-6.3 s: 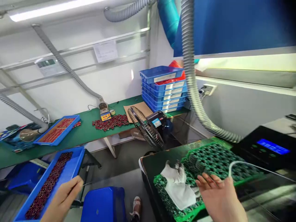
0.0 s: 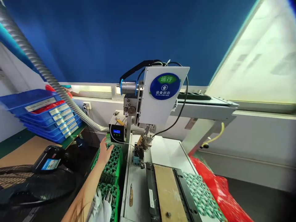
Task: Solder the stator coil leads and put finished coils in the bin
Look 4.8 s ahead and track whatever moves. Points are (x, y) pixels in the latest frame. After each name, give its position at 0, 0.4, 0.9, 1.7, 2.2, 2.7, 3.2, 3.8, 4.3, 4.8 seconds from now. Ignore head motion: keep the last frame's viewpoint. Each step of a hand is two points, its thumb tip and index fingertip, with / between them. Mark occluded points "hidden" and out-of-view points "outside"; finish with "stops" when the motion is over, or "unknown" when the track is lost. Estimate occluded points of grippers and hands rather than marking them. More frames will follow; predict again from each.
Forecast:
thin white solder feed tube: (117, 141) (117, 140) (125, 145) (118, 145) (120, 141) (120, 139) (121, 139) (122, 140) (124, 141) (125, 141)
left hand: (112, 144)/(106, 139) (112, 134)/(110, 133) (119, 146)/(122, 153) (125, 125)/(126, 122) (128, 123)/(129, 123) (128, 123)/(129, 124) (128, 123)/(129, 124) (126, 125)/(127, 122) (126, 128)/(128, 126) (126, 129)/(129, 126)

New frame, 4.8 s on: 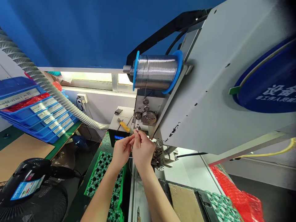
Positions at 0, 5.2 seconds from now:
thin white solder feed tube: (130, 157) (115, 144)
left hand: (132, 142)/(138, 137) (150, 159)/(146, 155)

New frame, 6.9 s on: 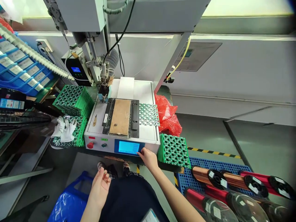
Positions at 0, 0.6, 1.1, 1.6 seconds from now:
left hand: (103, 169)/(103, 169) (95, 171)/(94, 174) (92, 182)/(93, 183) (93, 178)/(93, 179)

